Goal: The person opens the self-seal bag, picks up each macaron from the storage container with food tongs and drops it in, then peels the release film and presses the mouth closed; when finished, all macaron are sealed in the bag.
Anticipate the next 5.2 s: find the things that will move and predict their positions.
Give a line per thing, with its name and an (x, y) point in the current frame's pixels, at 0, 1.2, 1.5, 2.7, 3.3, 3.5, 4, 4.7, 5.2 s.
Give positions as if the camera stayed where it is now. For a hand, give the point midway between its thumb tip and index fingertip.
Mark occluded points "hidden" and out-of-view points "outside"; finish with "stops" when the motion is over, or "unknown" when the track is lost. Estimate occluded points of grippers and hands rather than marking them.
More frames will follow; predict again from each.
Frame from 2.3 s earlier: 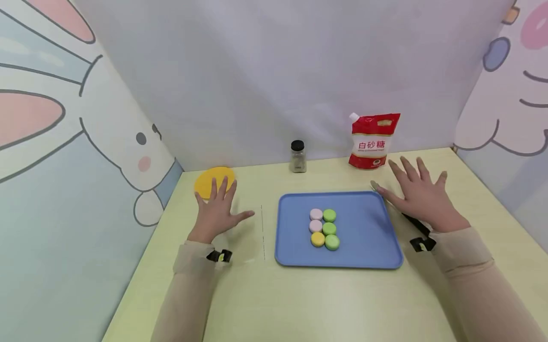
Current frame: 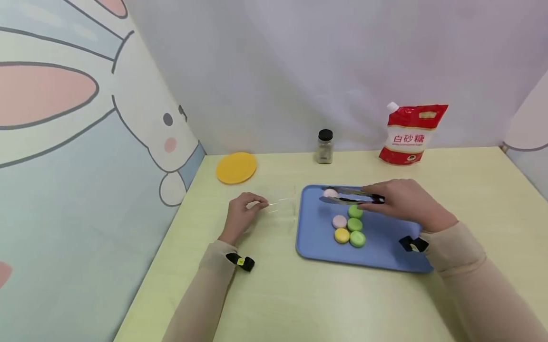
clear self-seal bag: (274, 209) (275, 204) (276, 203) (293, 208) (291, 205) (292, 206) (291, 205) (285, 204) (285, 203)
metal food tongs: (353, 196) (279, 207) (285, 201) (387, 212) (386, 210) (385, 211) (385, 205) (316, 195) (301, 203)
green macaron: (355, 212) (355, 212) (355, 212) (355, 212) (359, 208) (360, 207) (357, 200) (296, 196) (281, 204)
left hand: (266, 203) (271, 204) (273, 202) (281, 200) stops
right hand: (362, 206) (284, 214) (296, 205) (400, 224) (402, 225) (402, 225) (400, 220) (333, 208) (317, 213)

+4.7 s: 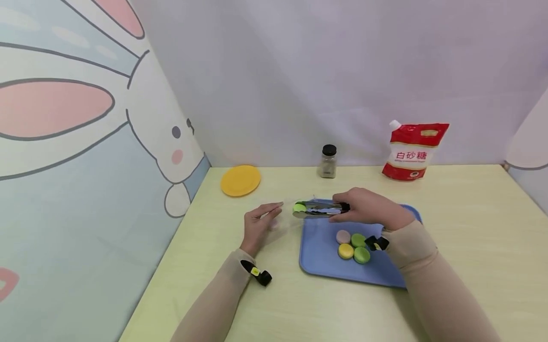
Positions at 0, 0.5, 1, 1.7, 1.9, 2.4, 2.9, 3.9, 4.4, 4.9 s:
metal food tongs: (320, 208) (305, 216) (303, 217) (303, 213) (307, 214) (371, 213) (392, 240) (391, 244) (391, 236) (359, 223)
green macaron: (300, 208) (285, 217) (284, 218) (286, 227) stops
green macaron: (358, 240) (358, 240) (358, 240) (358, 240) (358, 240) (358, 240) (358, 240) (358, 240) (368, 224) (336, 214)
right hand: (336, 222) (321, 226) (317, 226) (319, 225) (322, 223) (383, 226) (406, 254) (404, 256) (410, 256) (375, 240)

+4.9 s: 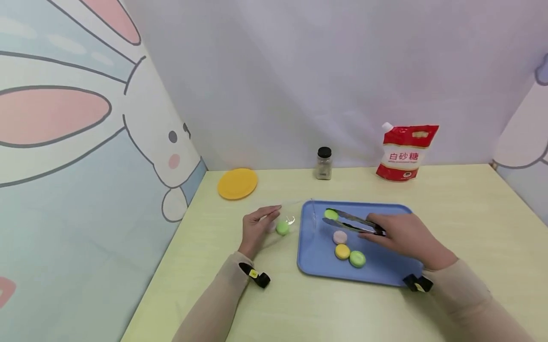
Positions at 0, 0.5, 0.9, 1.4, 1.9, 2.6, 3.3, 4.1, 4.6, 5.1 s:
metal food tongs: (354, 223) (306, 216) (298, 222) (292, 228) (295, 226) (329, 215) (373, 238) (377, 216) (363, 233) (364, 234)
green macaron: (331, 215) (288, 213) (279, 221) (274, 227) (277, 227) (275, 236) stops
right hand: (369, 240) (322, 228) (312, 233) (307, 238) (310, 236) (346, 229) (386, 250) (388, 222) (376, 243) (377, 244)

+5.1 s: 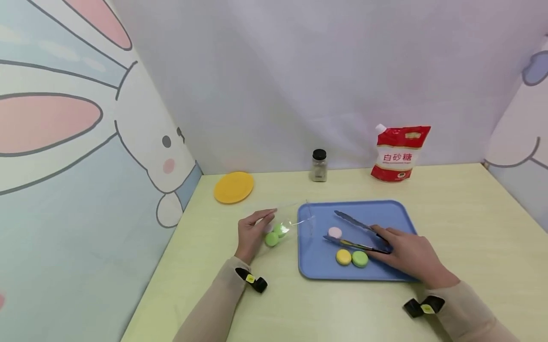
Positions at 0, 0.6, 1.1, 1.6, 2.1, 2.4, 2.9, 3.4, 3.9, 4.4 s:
metal food tongs: (360, 236) (359, 238) (360, 236) (360, 234) (345, 228) (315, 227) (298, 222) (328, 222) (386, 253) (382, 245)
pink macaron: (335, 232) (335, 228) (338, 224) (337, 222) (321, 218) (294, 222) (280, 226) (269, 229) stops
green macaron: (360, 258) (360, 258) (360, 258) (360, 258) (360, 258) (360, 258) (360, 258) (360, 258) (360, 258) (359, 243)
yellow macaron: (343, 256) (343, 256) (343, 256) (343, 256) (343, 256) (343, 256) (343, 256) (343, 256) (343, 256) (343, 239)
right hand: (373, 245) (371, 248) (374, 250) (373, 249) (359, 244) (331, 241) (309, 231) (341, 231) (398, 262) (395, 254)

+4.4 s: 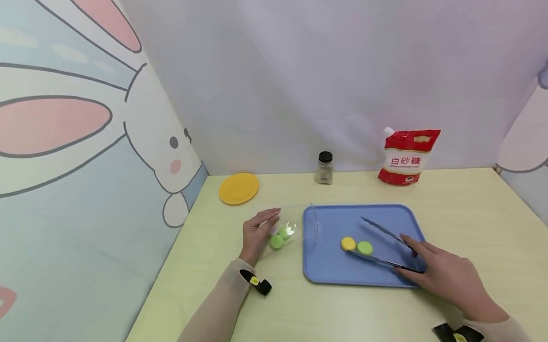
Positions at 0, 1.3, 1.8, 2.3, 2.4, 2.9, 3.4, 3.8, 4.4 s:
metal food tongs: (388, 250) (401, 244) (402, 242) (403, 240) (403, 239) (394, 238) (342, 230) (307, 226) (341, 229)
green macaron: (365, 249) (378, 229) (379, 226) (380, 223) (382, 222) (373, 222) (319, 220) (292, 221) (288, 225)
right hand: (401, 260) (421, 268) (420, 266) (419, 263) (419, 262) (409, 261) (357, 249) (325, 238) (356, 246)

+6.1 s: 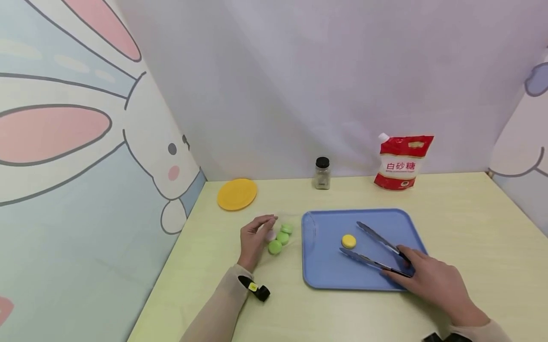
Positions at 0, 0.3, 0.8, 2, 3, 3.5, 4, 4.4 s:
metal food tongs: (379, 251) (379, 251) (377, 255) (378, 253) (323, 230) (300, 229) (320, 231) (391, 216)
yellow macaron: (348, 241) (348, 241) (348, 241) (352, 236) (301, 226) (283, 230) (282, 236) (282, 236)
right hand: (395, 272) (395, 273) (392, 271) (396, 275) (342, 247) (319, 243) (335, 244) (400, 232)

